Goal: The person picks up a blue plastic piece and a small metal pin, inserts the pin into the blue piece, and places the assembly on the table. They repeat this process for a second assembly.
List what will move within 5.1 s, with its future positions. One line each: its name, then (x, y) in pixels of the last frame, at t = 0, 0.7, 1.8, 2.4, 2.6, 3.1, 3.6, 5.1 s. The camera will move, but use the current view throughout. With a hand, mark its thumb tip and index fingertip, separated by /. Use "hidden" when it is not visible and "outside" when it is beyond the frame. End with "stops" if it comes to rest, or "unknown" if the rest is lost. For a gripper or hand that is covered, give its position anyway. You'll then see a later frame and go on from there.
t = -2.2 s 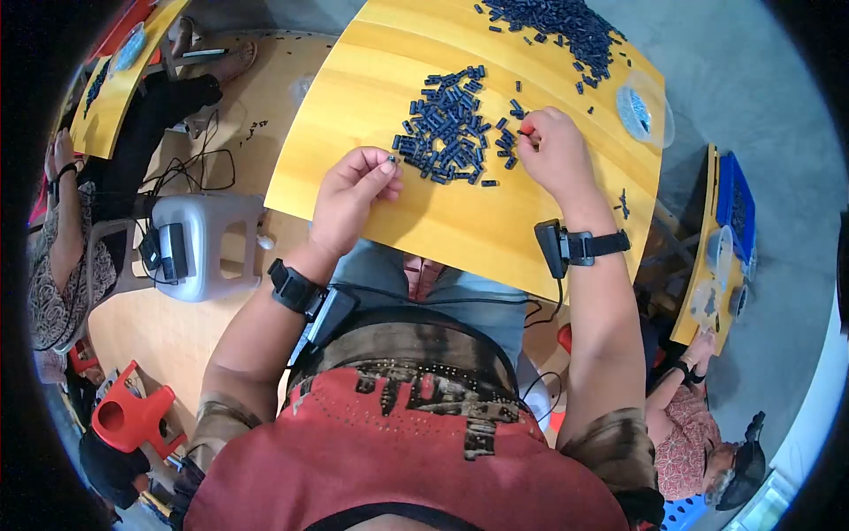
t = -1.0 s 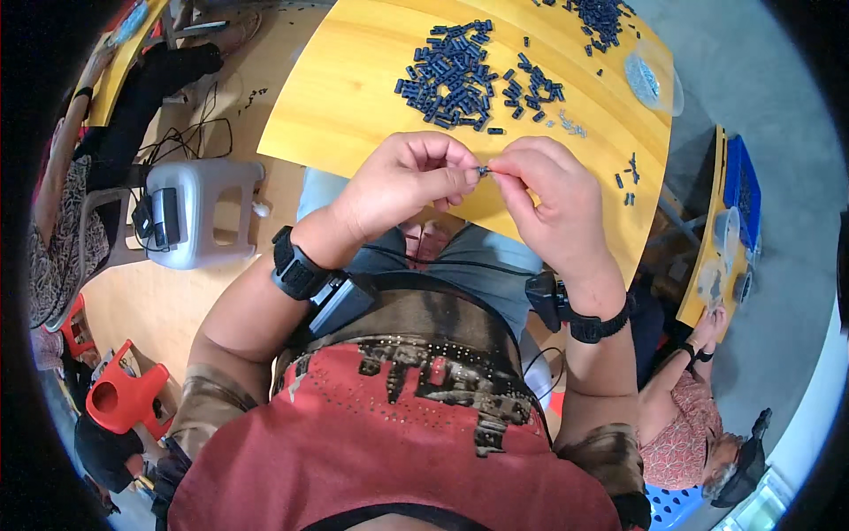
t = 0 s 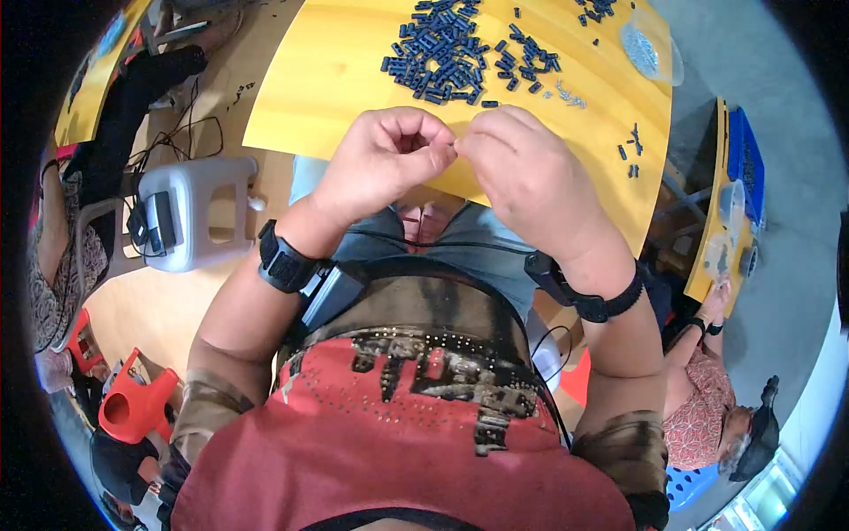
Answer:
small dark blue plastic piece: (472, 142) (468, 134) (469, 118) (467, 138) (462, 140) hidden hidden hidden
left hand: (449, 153)/(449, 155) (456, 150)/(459, 148) (459, 131)/(465, 133) (459, 152)/(466, 156) (456, 152)/(463, 159) (465, 179)/(474, 188) (434, 180)/(441, 199) (422, 121)/(430, 124)
right hand: (474, 169)/(476, 161) (484, 142)/(469, 108) (468, 147)/(474, 113) (466, 166)/(475, 152) (463, 167)/(473, 153) (472, 189)/(490, 179) (445, 200)/(456, 196) (616, 242)/(619, 238)

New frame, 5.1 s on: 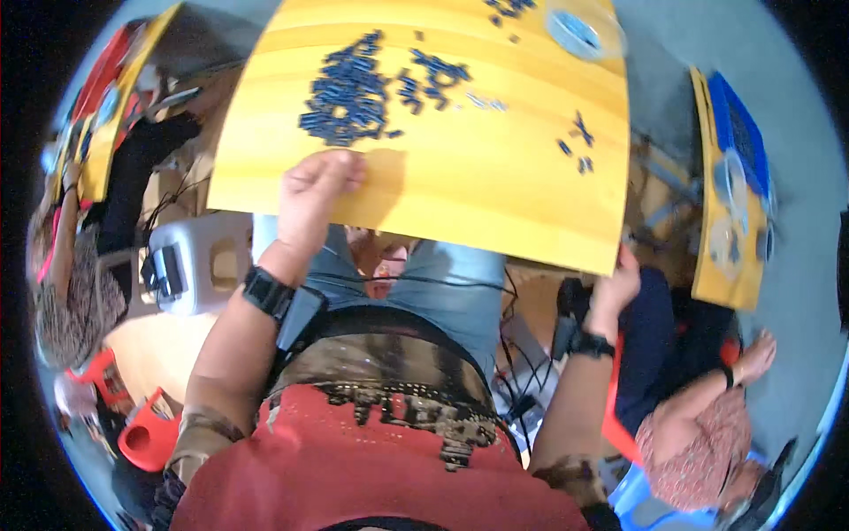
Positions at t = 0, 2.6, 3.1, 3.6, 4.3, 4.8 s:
left hand: (340, 163)/(352, 164) (370, 168)/(380, 171) (372, 165)/(380, 166) stops

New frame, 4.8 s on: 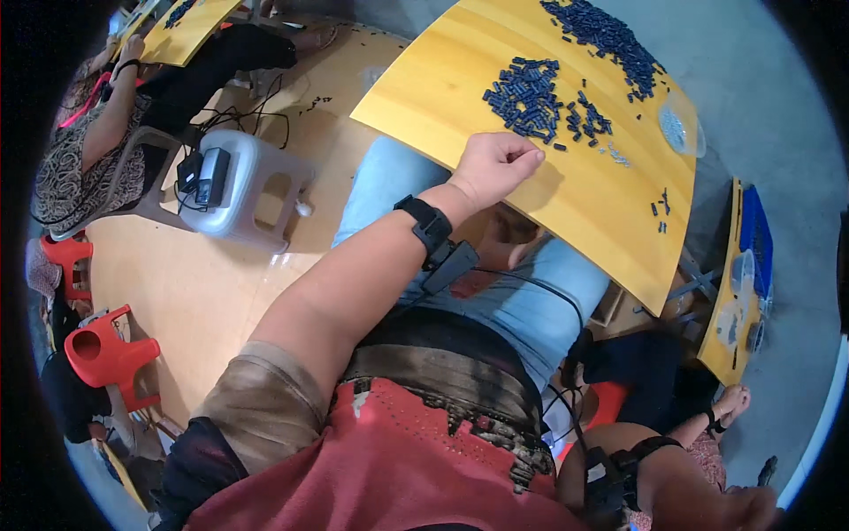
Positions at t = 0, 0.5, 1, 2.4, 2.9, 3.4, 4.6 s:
dark blue plastic sleeve: (560, 147) (560, 147) (560, 147) (560, 154) (562, 177) (564, 207) (573, 171)
left hand: (536, 160)/(531, 164) (531, 162)/(528, 166) (528, 171)/(531, 175) (503, 157)/(509, 160) (543, 198)/(541, 201) (540, 202)/(544, 200) (552, 159)/(559, 174)
right hand: (628, 504)/(618, 496) (625, 386)/(624, 383) (578, 217)/(582, 215) (556, 163)/(558, 160) (563, 214)/(568, 207) (566, 218)/(569, 207) (571, 185)/(577, 171)

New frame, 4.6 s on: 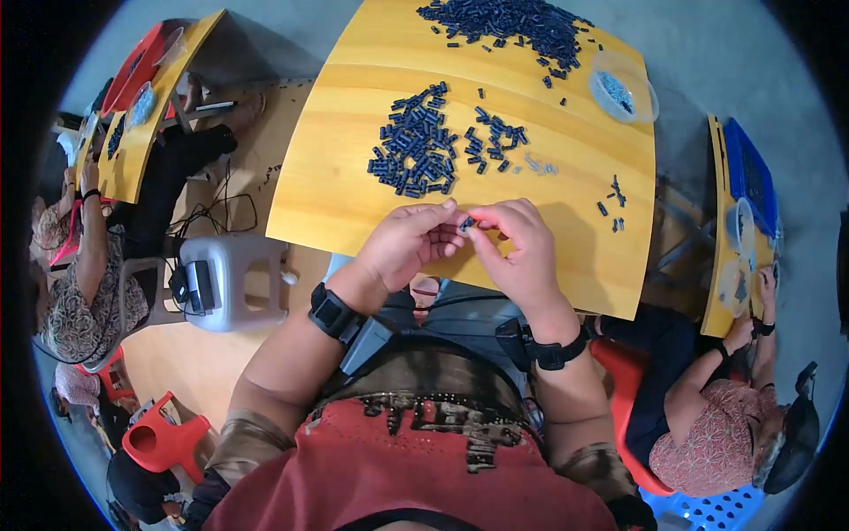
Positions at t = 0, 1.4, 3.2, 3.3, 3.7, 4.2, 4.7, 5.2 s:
dark blue plastic sleeve: (467, 224) (445, 239) (463, 241) (466, 238) (471, 217) (464, 210) (471, 214) (469, 223)
left hand: (449, 211)/(463, 222) (428, 231)/(437, 225) (443, 236)/(453, 223) (446, 236)/(457, 221) (447, 211)/(467, 199) (446, 213)/(457, 197) (451, 219)/(460, 208) (459, 226)/(466, 221)
right hand: (473, 235)/(475, 219) (450, 249)/(455, 238) (465, 255)/(474, 245) (468, 252)/(477, 244) (477, 230)/(485, 223) (469, 225)/(475, 216) (476, 225)/(480, 215) (476, 233)/(479, 221)

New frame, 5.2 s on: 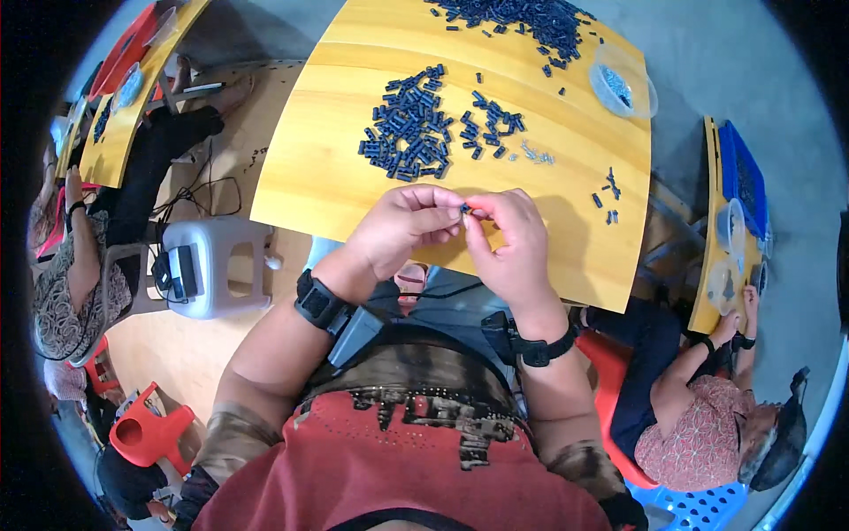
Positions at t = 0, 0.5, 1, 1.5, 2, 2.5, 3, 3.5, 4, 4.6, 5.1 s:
dark blue plastic sleeve: (464, 210) (466, 213) (450, 196) stops
left hand: (452, 212)/(460, 207) (452, 215)/(458, 211) (441, 201)/(444, 202) stops
right hand: (470, 220)/(474, 208) (465, 229)/(471, 214) (533, 188)/(537, 181) (518, 170)/(522, 169) (517, 182)/(526, 183) (528, 182)/(532, 183) (530, 187)/(530, 183) (528, 192)/(529, 188) (532, 188)/(532, 184) (544, 193)/(544, 188) (531, 194)/(528, 185)

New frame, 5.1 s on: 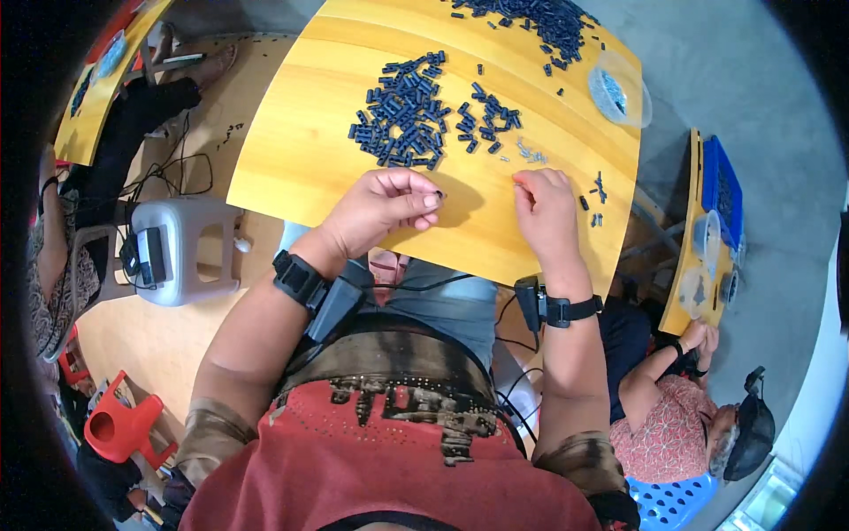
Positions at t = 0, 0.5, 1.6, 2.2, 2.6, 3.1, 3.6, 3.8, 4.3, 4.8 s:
dark blue plastic sleeve: (439, 194) (438, 194) (437, 191) (458, 213) (459, 223) (457, 224) (455, 225) (458, 229) (453, 229) hidden
small metal pin: hidden hidden (499, 203) (475, 215) (464, 224) (457, 223) (458, 225) hidden hidden hidden
left hand: (427, 202)/(434, 198) (427, 202)/(433, 198) (425, 197)/(432, 194) (449, 221)/(452, 213) (451, 235)/(456, 225) (448, 235)/(451, 225) (447, 234)/(449, 230) (448, 237)/(454, 233) (445, 235)/(449, 233) (442, 220)/(445, 219)
right hand: (521, 192)/(520, 182) (518, 190)/(520, 185) (503, 200)/(499, 194) (481, 213)/(477, 204) (469, 224)/(465, 216) (462, 224)/(460, 220) (465, 230)/(460, 221) (469, 232)/(463, 224) (468, 235)/(463, 228) (447, 240)/(450, 212)

